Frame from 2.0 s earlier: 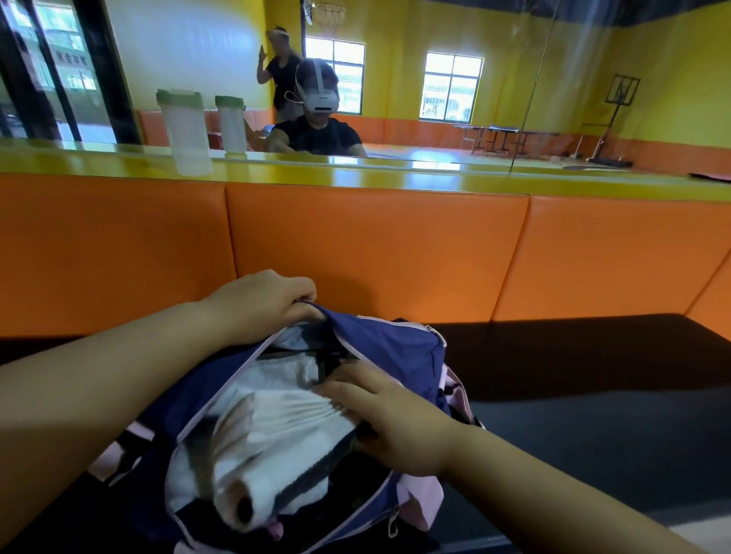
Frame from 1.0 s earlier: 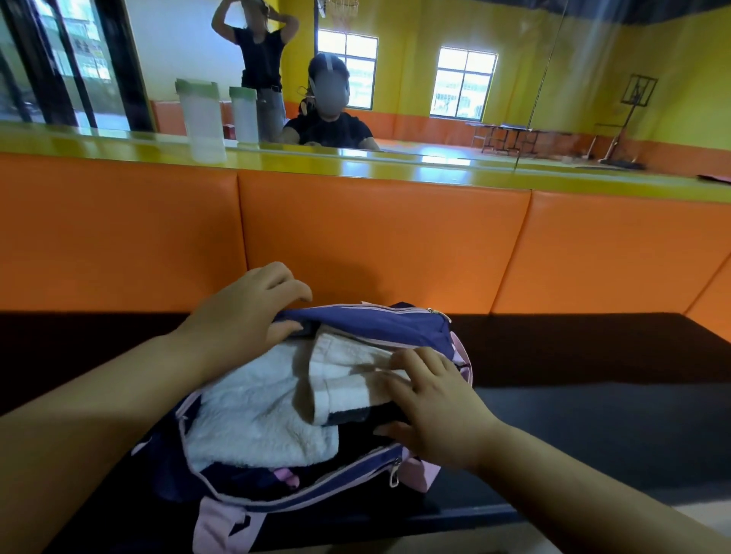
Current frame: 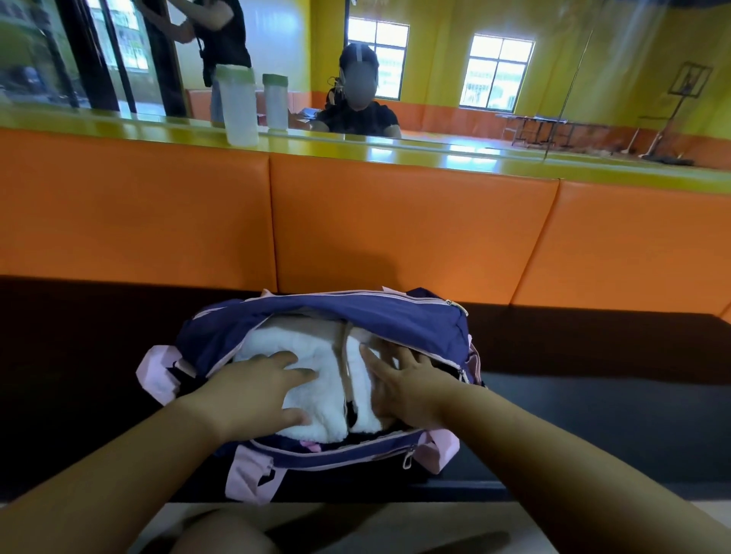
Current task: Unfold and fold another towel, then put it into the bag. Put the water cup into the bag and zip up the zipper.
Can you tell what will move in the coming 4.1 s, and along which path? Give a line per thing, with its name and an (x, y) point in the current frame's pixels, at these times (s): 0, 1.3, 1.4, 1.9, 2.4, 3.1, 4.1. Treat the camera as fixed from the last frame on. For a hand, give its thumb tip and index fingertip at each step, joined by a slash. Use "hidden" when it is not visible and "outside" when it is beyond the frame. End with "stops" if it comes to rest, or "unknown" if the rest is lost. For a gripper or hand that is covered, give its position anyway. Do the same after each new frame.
navy duffel bag with pink straps: (323, 383) (323, 383) (323, 383) (323, 383) (323, 383) (323, 383) (339, 400)
white towel with dark stripe: (368, 377) hidden hidden hidden hidden hidden (383, 366)
translucent water cup with green lid: (239, 105) (239, 105) (239, 105) (239, 105) (251, 108) (324, 192) (334, 285)
left hand: (313, 413)/(325, 365) (234, 178)/(226, 150) (233, 169)/(220, 130) (225, 149)/(224, 136) (224, 153)/(223, 140) (274, 241)/(273, 230) (249, 296)/(256, 302)
right hand: (377, 410)/(362, 345) (306, 163)/(305, 146) (292, 143)/(291, 120) (226, 96)/(229, 40) (236, 94)/(256, 65) (320, 193)/(330, 146) (342, 293)/(351, 246)

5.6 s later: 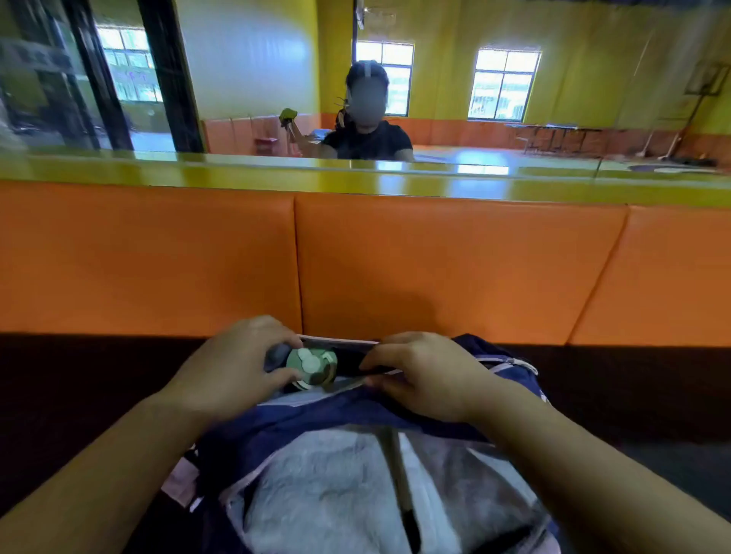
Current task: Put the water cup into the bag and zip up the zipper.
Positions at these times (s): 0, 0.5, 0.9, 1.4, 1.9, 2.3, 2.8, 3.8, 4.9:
navy duffel bag with pink straps: (371, 463) (366, 461) (367, 465) (390, 481) (396, 480) (388, 483) (395, 478) (394, 481) (357, 449)
left hand: (307, 371)/(312, 345) (505, 479)/(489, 447) (522, 552)/(535, 496) (596, 492)/(589, 447) (584, 446)/(580, 453) (537, 457)/(542, 469) (460, 476)/(466, 482) (177, 528)/(202, 518) (517, 372)/(510, 359)
right hand: (367, 376)/(357, 369) (551, 456)/(547, 431) (560, 485)/(551, 469) (598, 461)/(612, 499) (574, 493)/(556, 430) (558, 468)/(548, 449) (503, 505)/(495, 483) (403, 511)/(407, 504) (554, 409)/(564, 413)

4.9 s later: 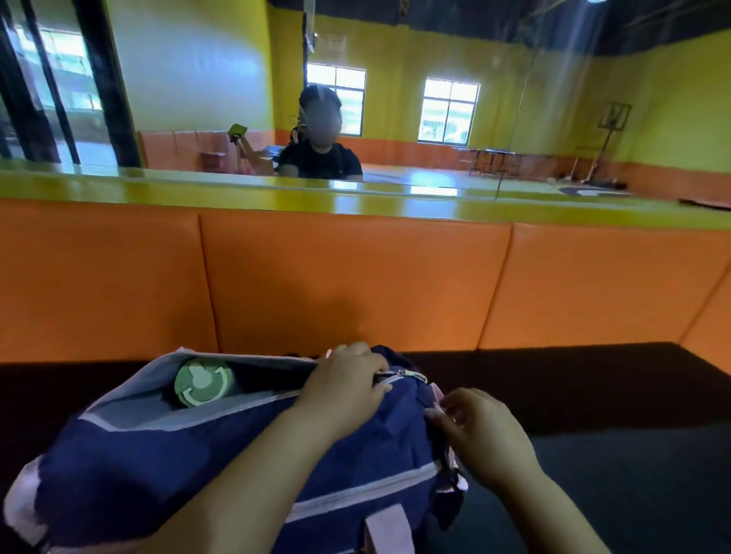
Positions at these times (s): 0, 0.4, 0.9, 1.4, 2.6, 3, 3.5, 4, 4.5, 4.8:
navy duffel bag with pink straps: (234, 463) (265, 441) (259, 444) (263, 471) (257, 475) (244, 480) (248, 488) (256, 479) (261, 477) (270, 473)
left hand: (392, 375)/(390, 364) (414, 366)/(408, 375) (390, 357)/(391, 364) (286, 366)/(291, 372) (42, 418)/(37, 435) (82, 439)/(56, 421) outside outside outside outside
right hand: (425, 407)/(438, 411) (425, 399)/(436, 404) (410, 376)/(396, 365) (393, 379)/(385, 360) (280, 400)/(276, 404) (279, 418)/(275, 401) (386, 542)/(386, 514) (389, 527)/(384, 490) (368, 553)/(361, 503) (367, 532)/(368, 494)

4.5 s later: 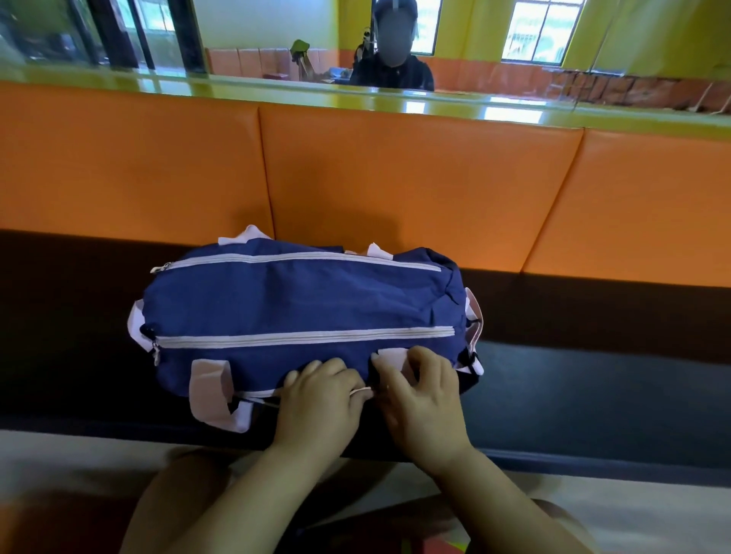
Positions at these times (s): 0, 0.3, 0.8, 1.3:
navy duffel bag with pink straps: (303, 320) (310, 317) (314, 310) (311, 319)
left hand: (367, 402)/(359, 402) (294, 384)/(285, 402) (229, 346)/(215, 358) (244, 361)/(235, 367)
right hand: (385, 391)/(382, 354) (385, 374)/(389, 349) (366, 368)/(382, 363) (373, 364)/(377, 350)

